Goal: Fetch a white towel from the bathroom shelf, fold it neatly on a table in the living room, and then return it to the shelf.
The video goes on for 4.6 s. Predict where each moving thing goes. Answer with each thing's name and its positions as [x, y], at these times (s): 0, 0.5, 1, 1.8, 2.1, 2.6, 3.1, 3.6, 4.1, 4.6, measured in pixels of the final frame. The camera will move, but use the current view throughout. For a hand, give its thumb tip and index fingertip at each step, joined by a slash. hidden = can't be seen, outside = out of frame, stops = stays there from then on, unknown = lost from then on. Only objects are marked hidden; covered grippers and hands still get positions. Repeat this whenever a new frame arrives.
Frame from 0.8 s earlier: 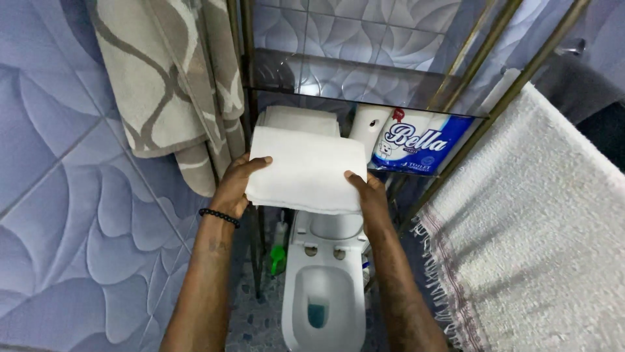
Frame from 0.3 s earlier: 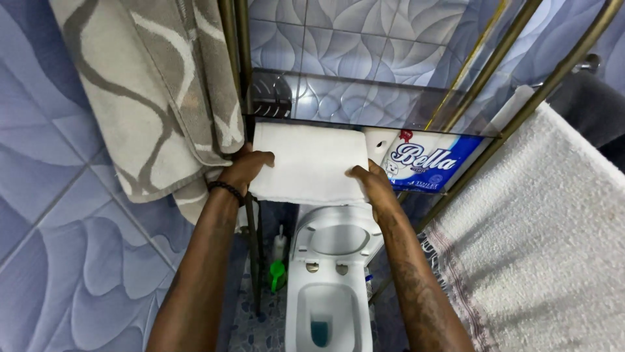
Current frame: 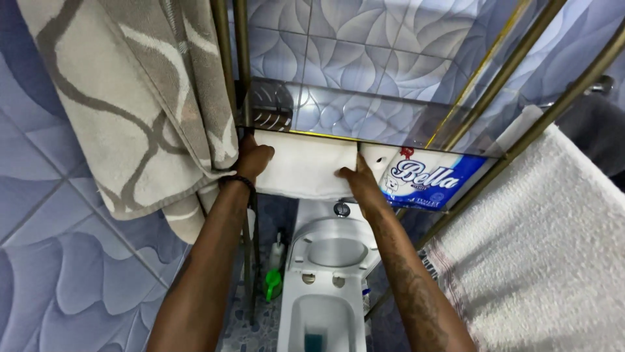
left hand: [269, 153]/[264, 146] [260, 142]/[255, 133] [286, 149]/[282, 151] [303, 156]/[292, 142] [303, 157]/[291, 144] [299, 156]/[292, 141] [290, 153]/[290, 147] [279, 166]/[275, 158] [285, 194]/[282, 184] [244, 220]/[253, 207]
right hand: [338, 174]/[346, 149] [332, 165]/[340, 143] [321, 162]/[332, 139] [303, 161]/[323, 140] [303, 162]/[323, 141] [302, 162]/[321, 139] [306, 158]/[318, 141] [310, 159]/[317, 156] [305, 180]/[309, 177] [314, 221]/[307, 219]

